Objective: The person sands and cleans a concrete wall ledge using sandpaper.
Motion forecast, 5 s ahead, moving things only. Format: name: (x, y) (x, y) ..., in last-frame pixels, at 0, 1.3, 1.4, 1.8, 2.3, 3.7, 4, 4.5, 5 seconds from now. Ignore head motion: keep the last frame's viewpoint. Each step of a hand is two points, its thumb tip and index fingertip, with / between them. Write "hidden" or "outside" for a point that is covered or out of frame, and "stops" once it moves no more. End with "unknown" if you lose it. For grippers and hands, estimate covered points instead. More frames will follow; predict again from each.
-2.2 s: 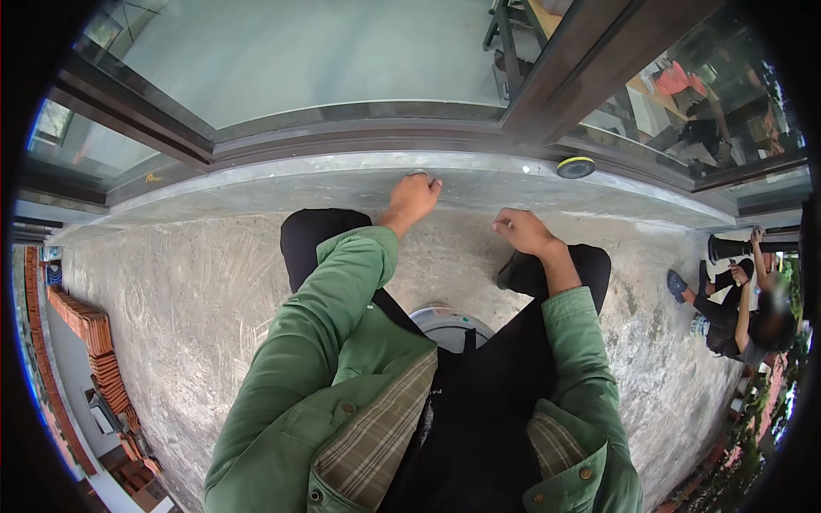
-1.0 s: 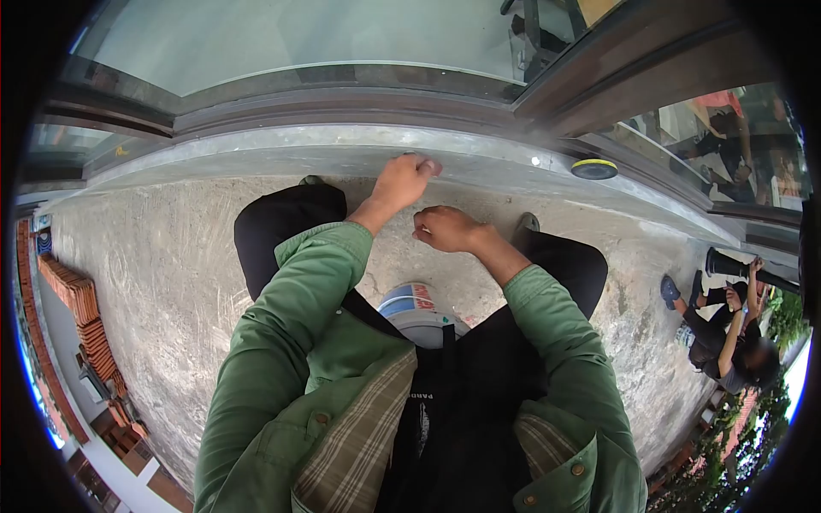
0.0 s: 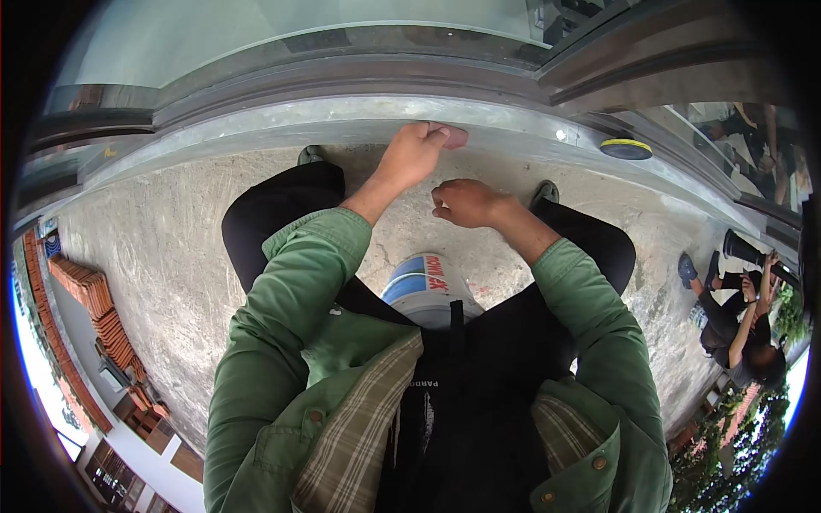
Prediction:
reddish-brown sandpaper piece: (450, 136) (411, 138) (440, 136) (448, 136) (429, 138) (486, 144) stops
left hand: (446, 131)/(447, 132) (411, 132)/(411, 134) (426, 133)/(426, 133) (443, 132)/(445, 134) (425, 133)/(426, 136) (481, 136)/(483, 140) stops

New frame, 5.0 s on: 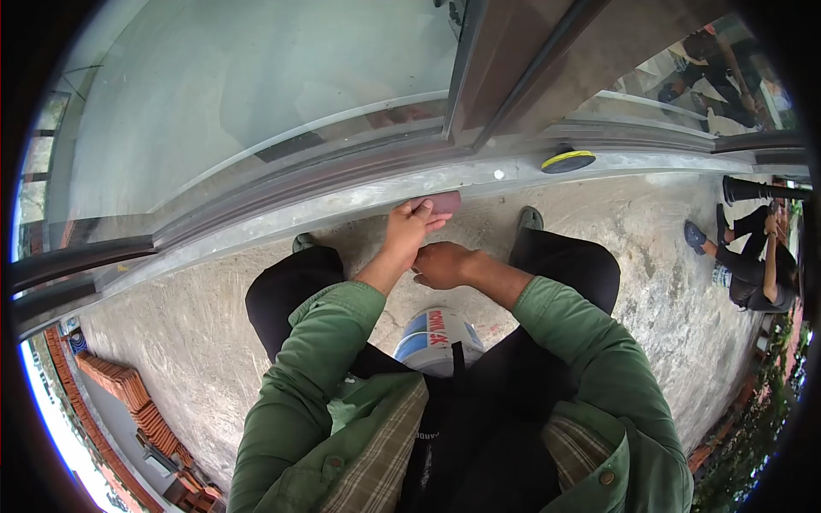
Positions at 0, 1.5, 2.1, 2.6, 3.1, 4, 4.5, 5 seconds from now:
reddish-brown sandpaper piece: (440, 203) (351, 222) (340, 224) (339, 225) (388, 218) (413, 210) (408, 208) (432, 205)
left hand: (429, 200)/(436, 199) (341, 218)/(349, 218) (332, 222)/(335, 224) (331, 221)/(334, 221) (379, 212)/(388, 210) (408, 207)/(419, 207) (401, 204)/(412, 204) (427, 205)/(439, 203)
right hand: (422, 282)/(422, 270) (412, 281)/(417, 274) (410, 280)/(415, 274) (416, 276)/(420, 269) (411, 289)/(417, 277) (490, 258)/(493, 251) (486, 260)/(488, 253) (483, 256)/(484, 249)

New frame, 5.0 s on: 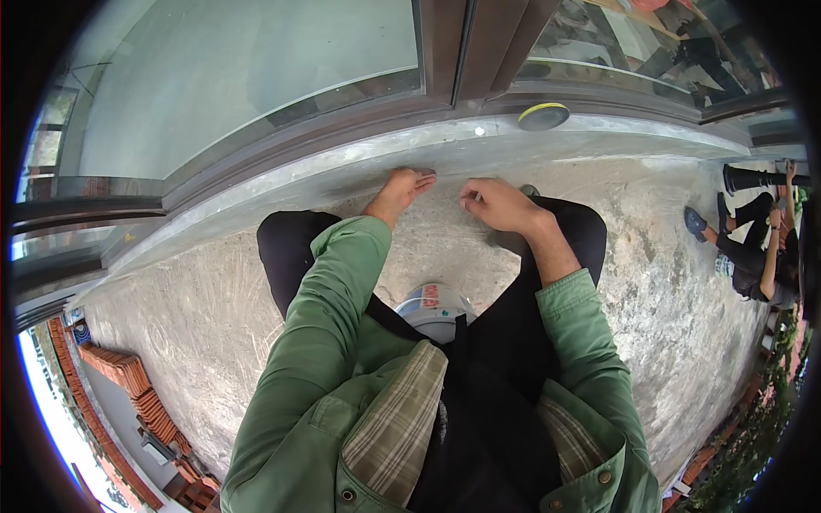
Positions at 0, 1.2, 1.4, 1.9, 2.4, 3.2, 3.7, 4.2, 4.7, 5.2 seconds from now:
reddish-brown sandpaper piece: (425, 173) (348, 205) (348, 215) (367, 213) (366, 215) (365, 215) (368, 213) (372, 204) (416, 229) (423, 215)
left hand: (419, 173)/(431, 172) (339, 206)/(346, 203) (340, 213)/(344, 211) (359, 207)/(361, 203) (357, 209)/(359, 206) (364, 215)/(367, 215) (361, 209)/(365, 207) (363, 203)/(362, 193) (397, 228)/(401, 224) (397, 207)/(397, 202)
right hand: (466, 204)/(468, 199) (459, 206)/(460, 200) (456, 211)/(457, 204) (418, 247)/(416, 208) unknown

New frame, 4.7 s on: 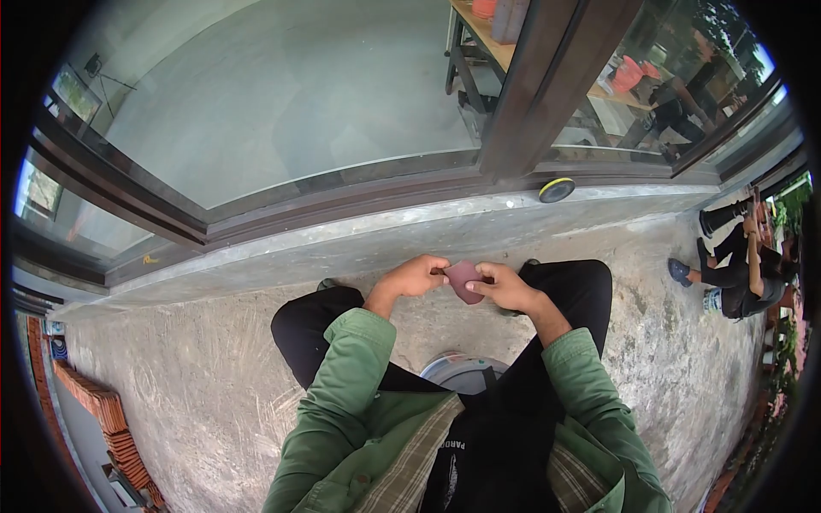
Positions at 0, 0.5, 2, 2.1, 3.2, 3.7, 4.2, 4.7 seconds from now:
reddish-brown sandpaper piece: (464, 281) (472, 267) (414, 260) (409, 255) (388, 261) (391, 261) (376, 263) (365, 264)
left hand: (448, 280)/(450, 278) (453, 259)/(451, 257) (343, 229)/(341, 248) (341, 229)/(338, 248) (428, 254)/(423, 257) stops
right hand: (468, 288)/(469, 280) (479, 268)/(482, 270) (415, 255)/(414, 248) (409, 253)/(409, 244) (390, 260)/(390, 251) (393, 261)/(393, 253) (378, 263)/(376, 253) (368, 268)/(367, 257)

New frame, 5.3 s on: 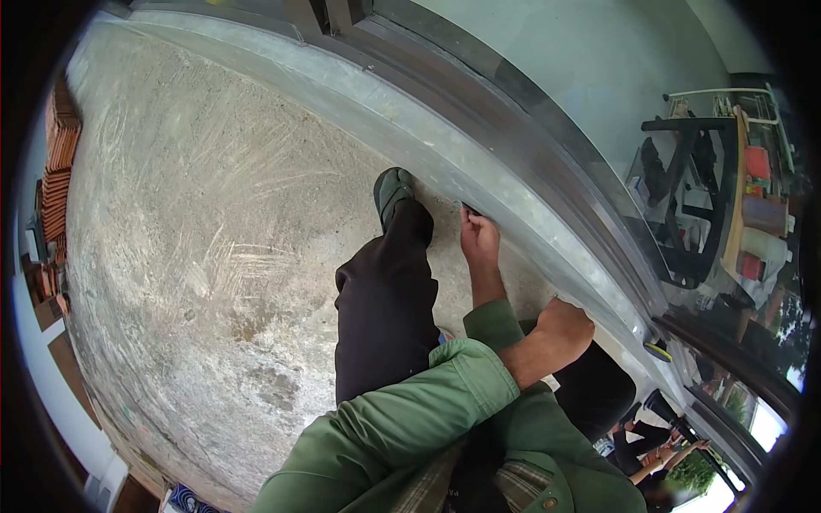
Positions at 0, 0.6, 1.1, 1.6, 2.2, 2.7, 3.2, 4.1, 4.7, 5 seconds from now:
reddish-brown sandpaper piece: (470, 210) (469, 210) (481, 216) (474, 212) (488, 221) (498, 227) (491, 224) (472, 203) (461, 193) (440, 188)
right hand: (472, 217)/(478, 199) (470, 218)/(479, 196) (484, 231)/(494, 206) (477, 224)/(484, 201) (491, 231)/(498, 211) (503, 242)/(509, 219) (497, 232)/(503, 213) (486, 226)/(491, 193) (478, 216)/(485, 182) (445, 202)/(450, 174)

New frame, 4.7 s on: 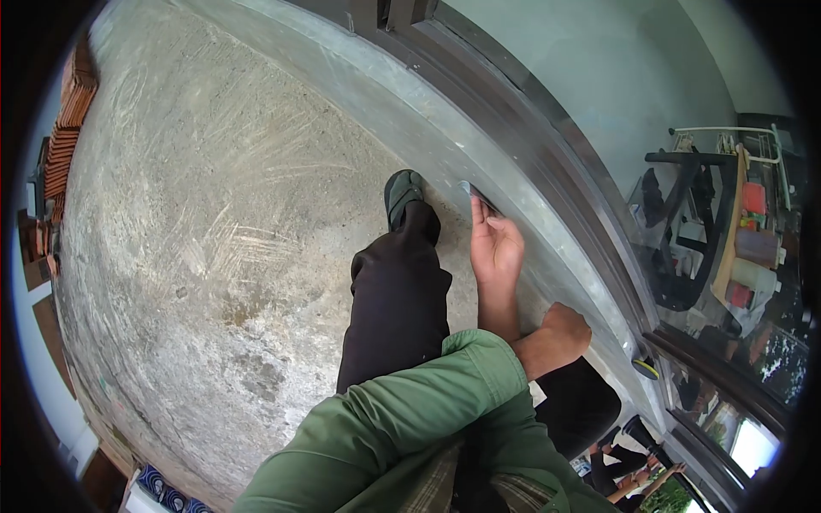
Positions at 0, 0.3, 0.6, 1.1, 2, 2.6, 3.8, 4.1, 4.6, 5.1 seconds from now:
reddish-brown sandpaper piece: (478, 196) (455, 192) (443, 183) (449, 185) (438, 181) (426, 164) (452, 167) (447, 162) (430, 147) (459, 173)
left hand: (569, 341)/(566, 341) (565, 336)/(561, 334) (570, 341)/(565, 339) (562, 334)/(558, 334) (562, 332)/(558, 333) (569, 335)/(565, 334) (563, 323)/(560, 322) stops
right hand: (493, 219)/(502, 189) (458, 205)/(466, 180) (449, 194)/(455, 172) (452, 201)/(462, 177) (442, 195)/(451, 172) (435, 181)/(441, 153) (481, 201)/(491, 159) (481, 193)/(484, 154) (473, 176)/(467, 138) (500, 217)/(494, 172)

